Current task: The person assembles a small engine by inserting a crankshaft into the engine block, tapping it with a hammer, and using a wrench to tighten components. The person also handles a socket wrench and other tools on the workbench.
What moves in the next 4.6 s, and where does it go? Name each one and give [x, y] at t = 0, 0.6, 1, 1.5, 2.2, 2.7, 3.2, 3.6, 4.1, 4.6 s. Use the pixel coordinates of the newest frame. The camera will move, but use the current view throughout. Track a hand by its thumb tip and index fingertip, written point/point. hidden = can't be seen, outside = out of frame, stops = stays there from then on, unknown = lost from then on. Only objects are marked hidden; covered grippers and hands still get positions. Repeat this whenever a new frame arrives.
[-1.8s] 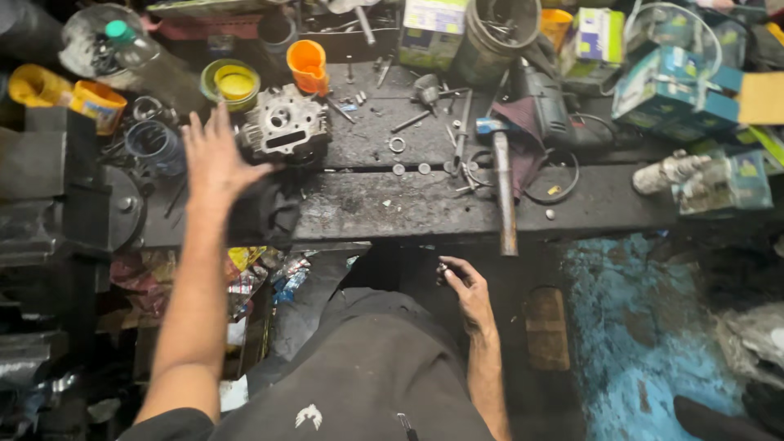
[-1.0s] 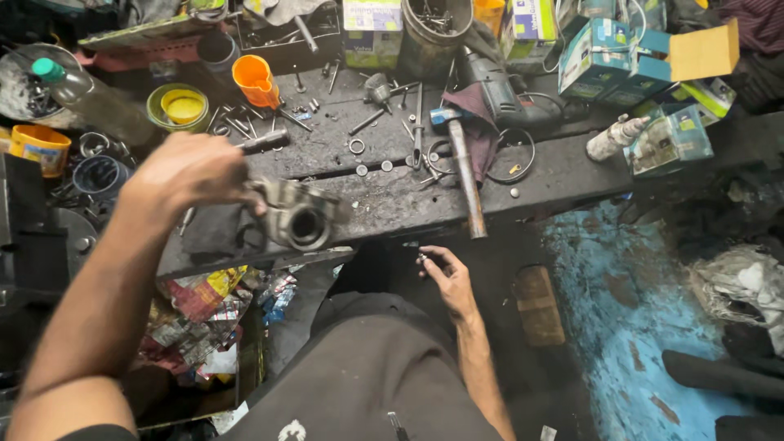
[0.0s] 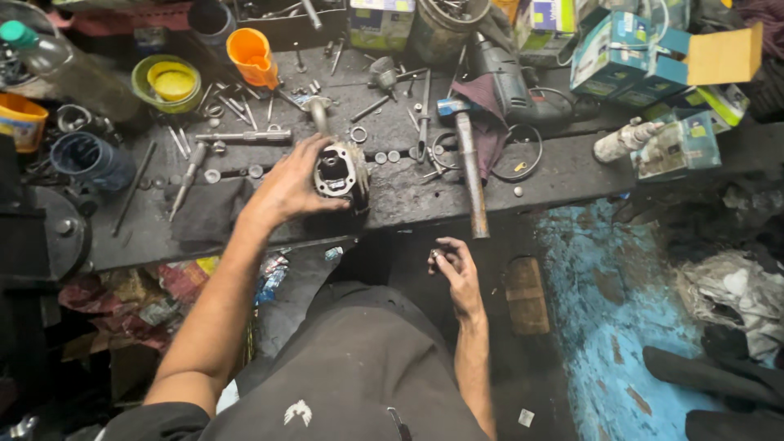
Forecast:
finned metal cylinder head: [339, 174] [359, 192] stops
small metal valve guide: [437, 252] [404, 237] [376, 255] hidden hidden hidden hidden hidden hidden hidden
small metal valve guide: [431, 266] [403, 251] [402, 235] [400, 216] [423, 182] [434, 178] [442, 171] [396, 154] [388, 163] [405, 148]
left hand: [343, 208]/[328, 138] [374, 241]/[371, 189] [365, 260]/[372, 244] [344, 175]/[350, 164] [348, 180]/[359, 173] [348, 176]/[355, 169] [353, 176]/[354, 153] [358, 193]/[356, 178] [362, 197]/[354, 186] [278, 140]/[290, 119]
right hand: [438, 258]/[438, 242] [412, 241]/[420, 236] [384, 260]/[394, 251] [405, 212]/[407, 198] [429, 181]/[425, 171] [441, 178]/[434, 170] [453, 178]/[446, 169] [406, 161]/[399, 154] [395, 166]/[388, 159] [413, 150]/[407, 143]

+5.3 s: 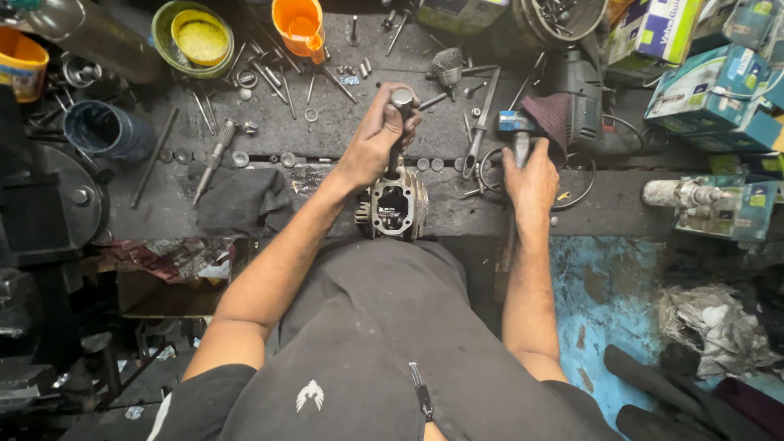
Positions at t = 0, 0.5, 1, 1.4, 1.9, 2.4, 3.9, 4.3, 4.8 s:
blue-headed hammer: [519, 172] [529, 152] [526, 86] [485, 154] [487, 152] [569, 40] [578, 43] [467, 165] [556, 85]
steel drift punch: [398, 123] [402, 122] [400, 121] [398, 123] [398, 123] [400, 124] [401, 133] stops
left hand: [398, 106]/[416, 105] [408, 120]/[418, 121] [428, 129]/[405, 142] [421, 131]/[409, 140] [422, 133]/[405, 144] [421, 138]/[399, 146] [421, 151]/[401, 159] [422, 158]/[409, 164] [423, 158]/[403, 165]
right hand: [506, 151]/[535, 143] [524, 135]/[524, 126] [536, 63]/[495, 54] [435, 89]/[420, 110] [435, 100]/[430, 114] outside outside [441, 115]/[429, 132] [577, 30]/[528, 46]

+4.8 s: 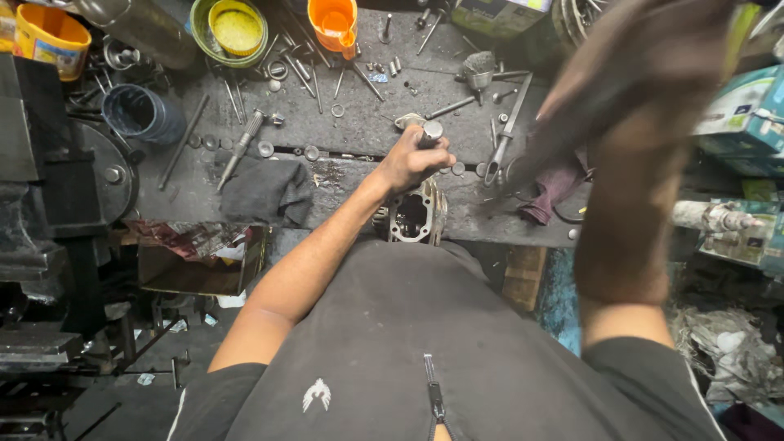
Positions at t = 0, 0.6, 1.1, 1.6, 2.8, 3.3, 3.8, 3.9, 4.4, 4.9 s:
blue-headed hammer: [600, 104] [613, 80] [524, 186] [546, 183] [674, 263] [521, 193] [561, 181] [570, 178] [657, 227] [528, 207]
right hand: [628, 48]/[573, 59] [745, 50]/[701, 36] [501, 130]/[487, 138] [536, 107]/[520, 107] [684, 128]/[632, 130] [475, 148]/[474, 163] unknown

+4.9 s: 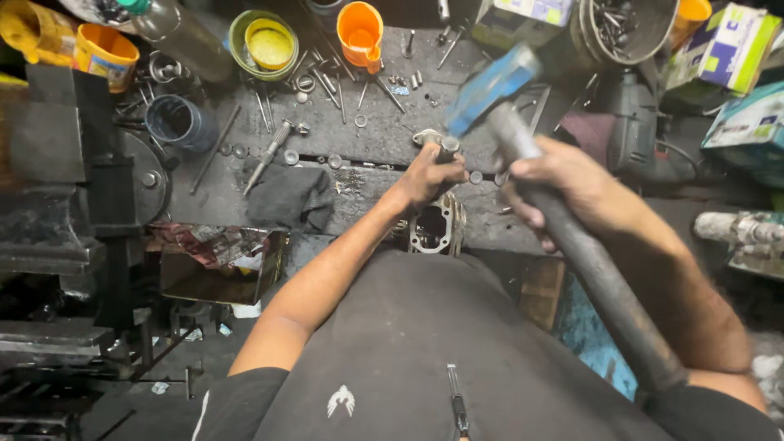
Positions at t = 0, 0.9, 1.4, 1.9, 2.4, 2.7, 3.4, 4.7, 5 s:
blue-headed hammer: [551, 208] [588, 173] [511, 182] [610, 121] [538, 218] [628, 140] [655, 201] [543, 219] [567, 206]
steel drift punch: [446, 153] [446, 150] [443, 158] [445, 155] [445, 153] [444, 156] [444, 156] [441, 163] [424, 125]
left hand: [464, 173]/[452, 175] [464, 176]/[454, 177] [464, 177]/[450, 179] [460, 176]/[439, 181] [466, 176]/[457, 178] [461, 173]/[447, 180] [463, 175]/[448, 176] [455, 173]/[452, 175] [435, 121]/[427, 132]
right hand: [518, 165]/[507, 167] [588, 156]/[570, 145] [504, 163]/[508, 162] [774, 93]/[726, 76] [522, 170]/[510, 177] [749, 67]/[711, 44] [687, 146]/[639, 111] [495, 189]/[493, 185] [541, 202]/[538, 192]

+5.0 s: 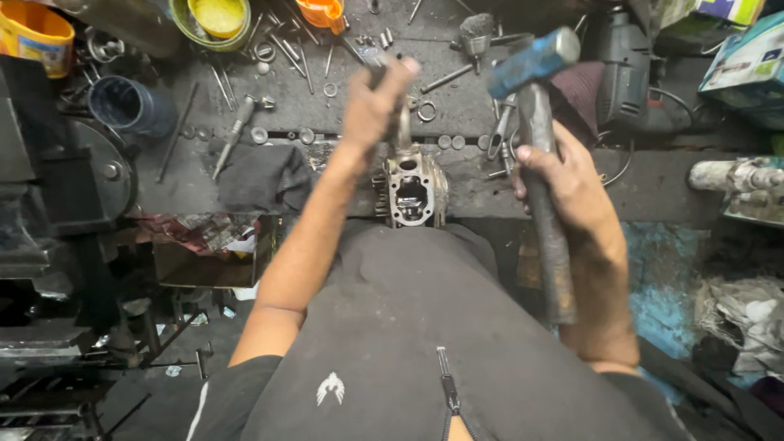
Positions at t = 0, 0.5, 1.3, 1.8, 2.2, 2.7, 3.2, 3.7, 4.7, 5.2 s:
finned metal cylinder head: [412, 191] [412, 191] [382, 134] [369, 128] [373, 134] [378, 140] [378, 142] [372, 138] [385, 139] [392, 141]
blue-headed hammer: [539, 159] [555, 157] [540, 145] stops
steel drift punch: [382, 80] [323, 81] stops
T-handle reamer wrench: [505, 164] [505, 164] [505, 164] [505, 166] [503, 181] [437, 201] [410, 153] [399, 148] [376, 138] [380, 144]
left hand: [408, 78]/[401, 91] [393, 103]/[368, 76] [325, 176]/[298, 150] [289, 118]/[258, 86] [299, 105]/[279, 79] [314, 94]/[302, 81] [314, 97]/[303, 81] [316, 105]/[304, 84] [322, 106]/[305, 76] [324, 112]/[309, 83]
right hand: [524, 159]/[521, 148] [539, 168]/[568, 150] [519, 133]/[530, 128] [503, 191]/[505, 168] [519, 199]/[523, 198] [450, 206]/[443, 195] [414, 168]/[416, 148] [390, 173]/[380, 130] [409, 172]/[383, 140] [420, 196]/[383, 206]

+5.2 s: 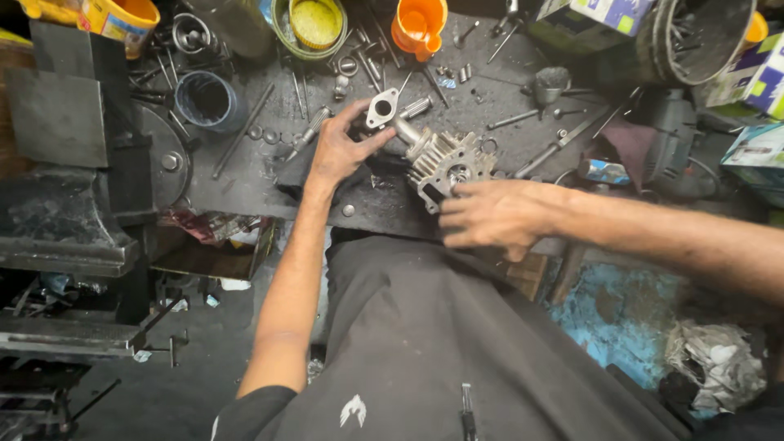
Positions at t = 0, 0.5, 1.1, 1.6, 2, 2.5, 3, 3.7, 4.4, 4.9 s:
T-handle reamer wrench: [478, 188] [488, 199] [489, 199] [489, 199] [489, 199] [489, 199] [490, 200] [486, 197] [494, 204] [494, 207]
left hand: [391, 132]/[382, 101] [392, 137]/[380, 104] [392, 139]/[380, 105] [389, 139]/[378, 106] [392, 142]/[381, 105] [391, 146]/[380, 111] [390, 152]/[378, 117] [392, 152]/[379, 122] [394, 143]/[385, 122] [397, 149]/[387, 126]
right hand: [483, 231]/[448, 236] [508, 186]/[529, 153] [492, 197]/[509, 164] [487, 230]/[475, 215] [471, 219]/[464, 219] [505, 192]/[516, 172] [510, 175]/[523, 167] [505, 191]/[522, 178] [501, 219]/[500, 227] [510, 218]/[517, 230]

